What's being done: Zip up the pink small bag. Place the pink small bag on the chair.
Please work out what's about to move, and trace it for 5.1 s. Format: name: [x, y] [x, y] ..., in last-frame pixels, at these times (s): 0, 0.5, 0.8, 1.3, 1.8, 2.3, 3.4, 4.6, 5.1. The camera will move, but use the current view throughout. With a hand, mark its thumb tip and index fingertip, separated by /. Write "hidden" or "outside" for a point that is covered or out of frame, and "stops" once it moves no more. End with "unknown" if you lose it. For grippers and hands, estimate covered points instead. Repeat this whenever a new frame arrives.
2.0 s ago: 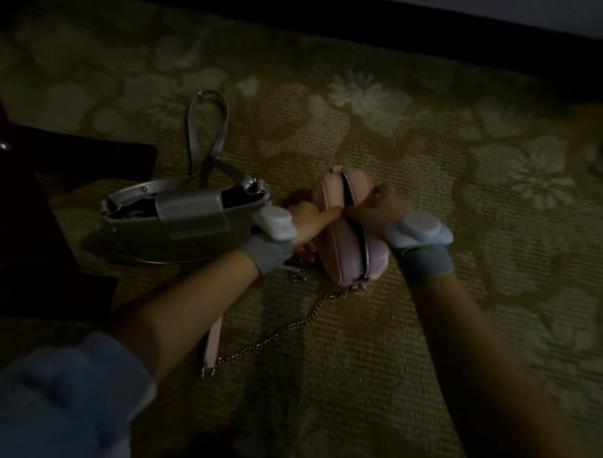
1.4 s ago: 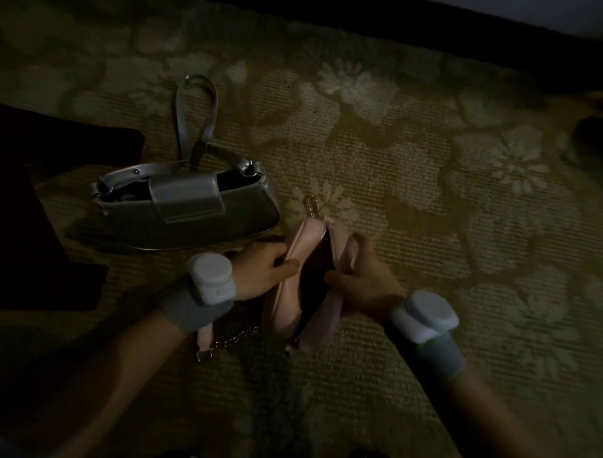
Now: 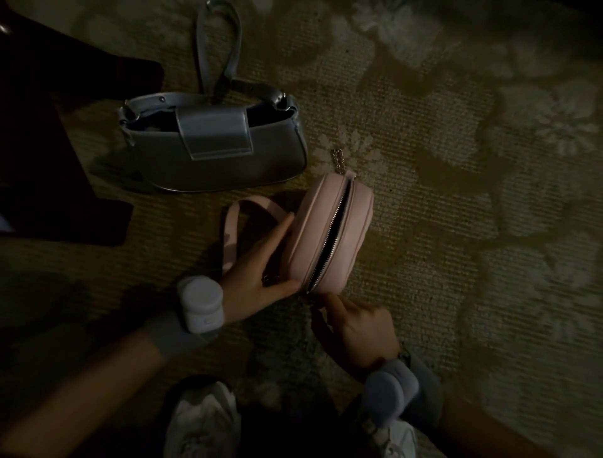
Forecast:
left hand: [308, 283]/[297, 215] [321, 310]/[307, 222] [324, 304]/[306, 224] [320, 304]/[306, 227] [316, 305]/[304, 227] [321, 305]/[305, 224] [323, 256]/[318, 214] unknown
right hand: [315, 310]/[318, 307] [314, 294]/[310, 286] [324, 278]/[321, 277] [351, 188]/[360, 185] [355, 168]/[364, 163] [352, 163]/[351, 173] [361, 228]/[339, 228] unknown

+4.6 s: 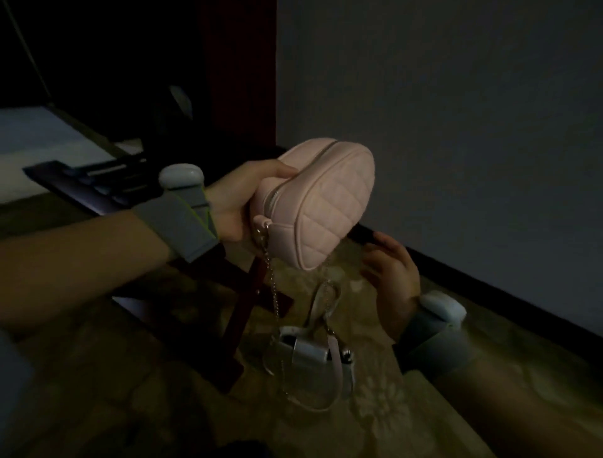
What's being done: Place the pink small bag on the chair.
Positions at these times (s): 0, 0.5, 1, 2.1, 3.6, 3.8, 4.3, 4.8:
small pink quilted bag: [316, 202] [260, 74] [201, 40] [179, 71] [182, 149] [177, 151] [169, 140] [170, 136]
left hand: [300, 174]/[305, 194] [236, 35]/[244, 64] outside/[185, 32] [159, 45]/[169, 68] [180, 143]/[187, 158] [177, 142]/[182, 160] [176, 112]/[177, 123] [182, 143]/[191, 138]
right hand: [364, 254]/[370, 233] [281, 131]/[278, 145] [256, 151]/[292, 147] [154, 203]/[160, 188] [263, 181]/[263, 186] [249, 179]/[250, 185] [207, 112]/[203, 118] [200, 74]/[192, 75]

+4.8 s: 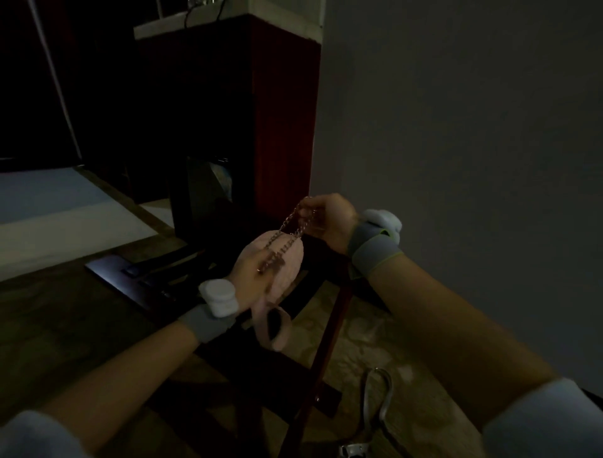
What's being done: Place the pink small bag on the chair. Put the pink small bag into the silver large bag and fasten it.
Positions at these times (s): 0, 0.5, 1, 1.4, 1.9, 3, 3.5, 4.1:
small pink quilted bag: [272, 264] [269, 266] [268, 266] [268, 267] [267, 268] [265, 264] [259, 257] [259, 257]
large silver handbag: [360, 449] [360, 449] [360, 449] [360, 449] [360, 449] [360, 449] [360, 449] outside
left hand: [276, 265]/[282, 257] [255, 323]/[260, 323] [269, 320]/[270, 306] [257, 322]/[261, 309] [250, 319]/[250, 314] [265, 316]/[258, 313] [393, 342]/[382, 336] outside/[390, 447]
right hand: [302, 203]/[298, 206] [305, 289]/[305, 283] [300, 309]/[300, 307] [291, 305]/[291, 305] [285, 324]/[288, 308] [295, 328]/[295, 303] [391, 405]/[390, 398] outside

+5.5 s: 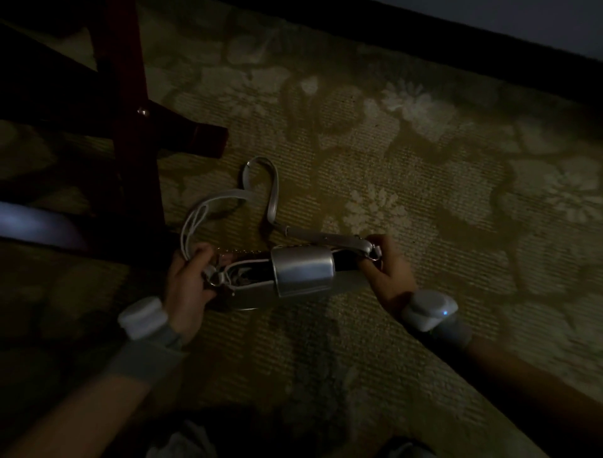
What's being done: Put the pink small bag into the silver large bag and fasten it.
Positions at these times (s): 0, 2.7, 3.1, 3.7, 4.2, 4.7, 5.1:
large silver handbag: [294, 278] [319, 321] [322, 316] stops
left hand: [210, 247]/[211, 238] [300, 340]/[306, 326] [300, 351]/[288, 310] [296, 318]/[291, 296] [282, 301]/[283, 292] [293, 302]/[284, 274] [291, 295]/[289, 277]
right hand: [356, 254]/[359, 241] [293, 275]/[281, 274] [355, 271]/[335, 276] [334, 283]/[352, 307] [339, 295]/[346, 307] [319, 282]/[331, 246] [319, 262]/[329, 232]

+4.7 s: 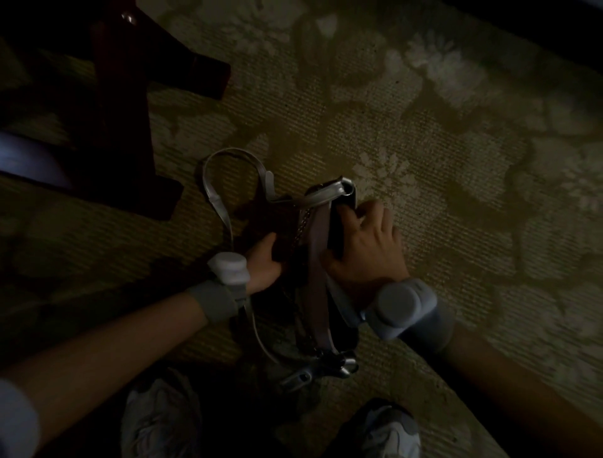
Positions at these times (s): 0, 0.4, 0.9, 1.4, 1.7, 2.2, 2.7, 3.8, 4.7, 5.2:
left hand: [289, 263]/[280, 233] [287, 255]/[286, 237] [288, 230]/[295, 222] [317, 272]/[324, 253] [309, 262]/[324, 248] [310, 261]/[323, 253] [310, 263]/[318, 256] [310, 269]/[319, 252] [342, 333]/[354, 316] [335, 341]/[349, 335]
right hand: [320, 242]/[336, 207] [321, 222]/[335, 191] [313, 221]/[321, 196] [324, 278]/[329, 247] [319, 307]/[331, 313] [331, 343]/[333, 323] [307, 322]/[310, 300] [326, 306]/[310, 287] [322, 292]/[329, 293] [338, 314]/[337, 311]

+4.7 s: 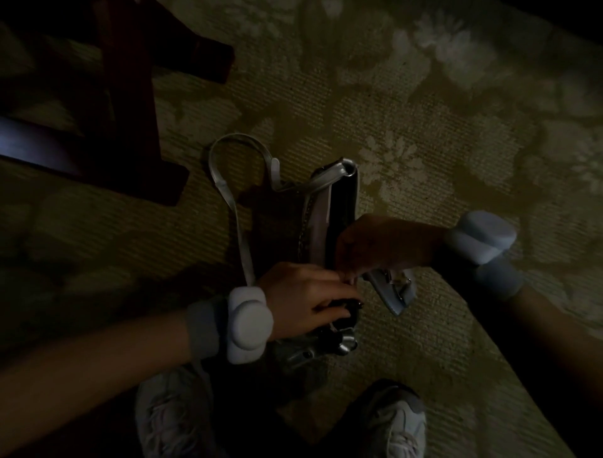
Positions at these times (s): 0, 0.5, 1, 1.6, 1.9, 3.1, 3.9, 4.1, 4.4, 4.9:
large silver handbag: [326, 255] [325, 257] [326, 254] [322, 255] [328, 277] [318, 273] [321, 272] [322, 271] [322, 265] [326, 261]
left hand: [350, 311]/[362, 295] [344, 319]/[358, 314] [341, 306]/[351, 303] [330, 334]/[335, 332] [346, 368]/[351, 368] [338, 351]/[342, 342] [354, 345]/[360, 322] [358, 338]/[367, 320] [361, 327]/[365, 316] [342, 301]/[334, 290]
right hand: [330, 272]/[337, 272] [347, 294]/[345, 292] [341, 298]/[336, 286] [314, 282]/[318, 275] [344, 241]/[333, 234] [321, 311]/[330, 309] [324, 274]/[327, 248] [337, 210]/[337, 197] [336, 191]/[333, 171] [336, 192]/[338, 187]

